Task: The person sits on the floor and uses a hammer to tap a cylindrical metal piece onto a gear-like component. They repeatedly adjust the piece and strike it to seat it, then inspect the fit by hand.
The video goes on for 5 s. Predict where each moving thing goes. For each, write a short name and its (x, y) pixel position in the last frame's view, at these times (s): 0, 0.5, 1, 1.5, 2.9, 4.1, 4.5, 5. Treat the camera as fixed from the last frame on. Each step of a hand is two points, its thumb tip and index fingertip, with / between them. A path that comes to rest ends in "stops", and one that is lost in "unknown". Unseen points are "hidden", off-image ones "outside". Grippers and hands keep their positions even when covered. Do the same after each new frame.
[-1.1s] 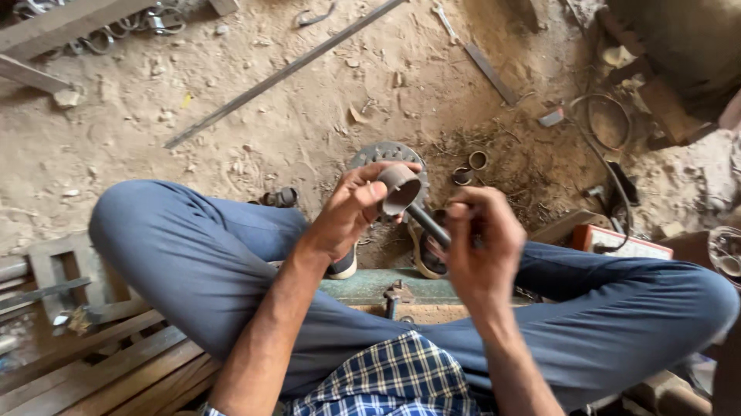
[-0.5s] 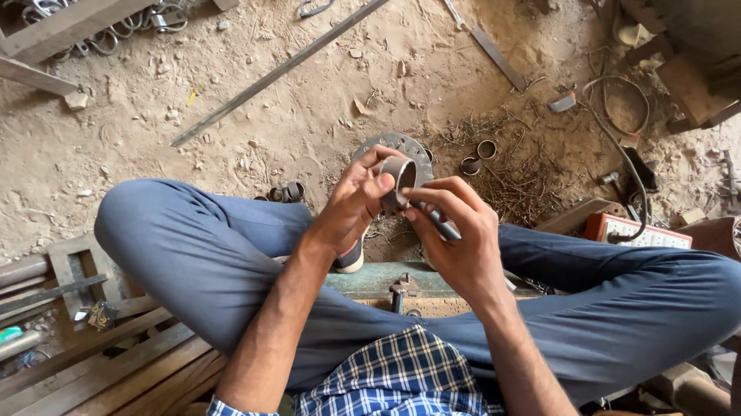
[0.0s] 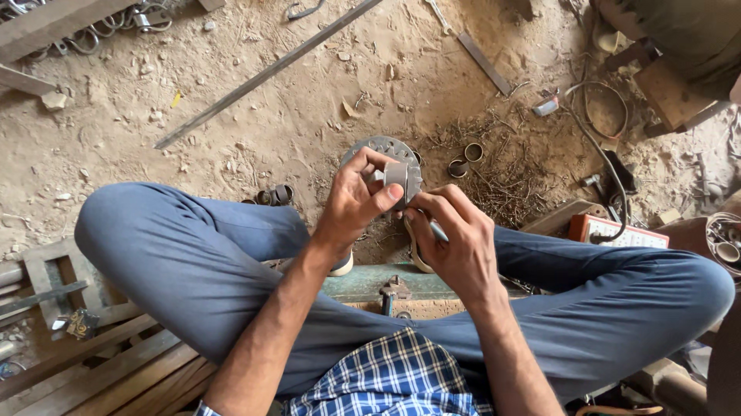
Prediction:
short cylindrical metal ring: (402, 184) (405, 181) (393, 194) (395, 180) (404, 201) (375, 164) (365, 163) (387, 160)
dark pointed metal scraper: (387, 305) (387, 305) (387, 305) (387, 305) (387, 305) (387, 305) (412, 256) (449, 184)
left hand: (399, 190)/(395, 170) (401, 186)/(409, 168) (384, 201)/(380, 179) (363, 173)/(396, 161) (407, 204)/(398, 191) (395, 188)/(365, 141) (379, 182)/(362, 140) (397, 180)/(388, 135)
right hand: (409, 210)/(416, 201) (416, 207)/(413, 199) (418, 216)/(422, 204) (496, 187)/(482, 184) (416, 228)/(436, 229) (379, 276)/(388, 262) (377, 292)/(390, 282) (455, 197)/(456, 172)

